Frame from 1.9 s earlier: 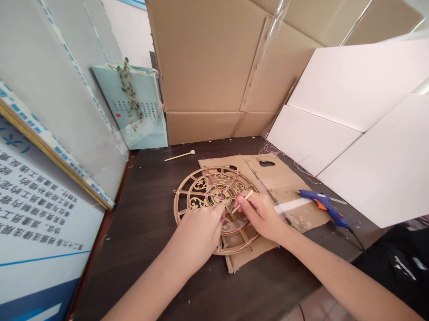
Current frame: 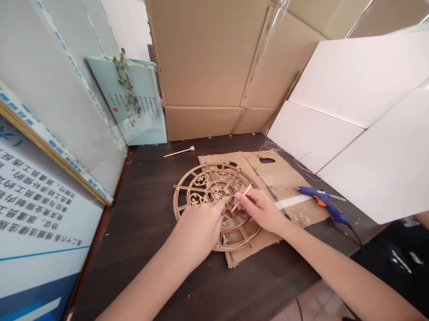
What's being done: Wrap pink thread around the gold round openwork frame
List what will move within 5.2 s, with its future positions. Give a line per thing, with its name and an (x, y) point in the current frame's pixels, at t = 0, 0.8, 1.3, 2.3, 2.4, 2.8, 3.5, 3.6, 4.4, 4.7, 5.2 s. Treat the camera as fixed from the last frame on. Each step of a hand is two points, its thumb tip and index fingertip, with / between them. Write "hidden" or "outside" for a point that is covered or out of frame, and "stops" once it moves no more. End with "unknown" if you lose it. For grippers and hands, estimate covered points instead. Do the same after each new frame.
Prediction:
short wooden stick: (241, 198) (241, 198) (242, 199) (243, 199) (243, 199) (243, 199) (245, 198) (251, 196) (240, 209) (242, 200) (245, 202)
right hand: (234, 194)/(235, 208) (234, 194)/(239, 209) (237, 192)/(235, 209) (237, 192)/(235, 208) (237, 192)/(234, 209) (237, 190)/(235, 208) (239, 192)/(238, 207) (243, 190)/(245, 207) (238, 215)/(234, 215) (241, 199)/(238, 209) (241, 192)/(240, 209)

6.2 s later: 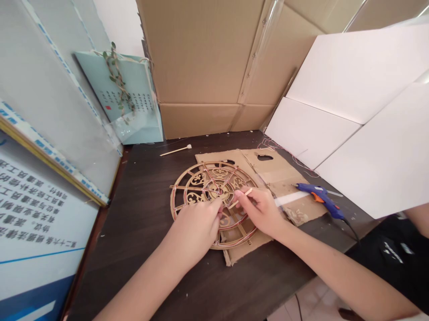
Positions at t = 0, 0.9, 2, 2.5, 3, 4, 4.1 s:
right hand: (236, 191)/(239, 208) (237, 189)/(238, 206) (236, 190)/(236, 206) (236, 189)/(235, 205) (236, 187)/(234, 203) (236, 185)/(237, 200) (237, 185)/(237, 200)

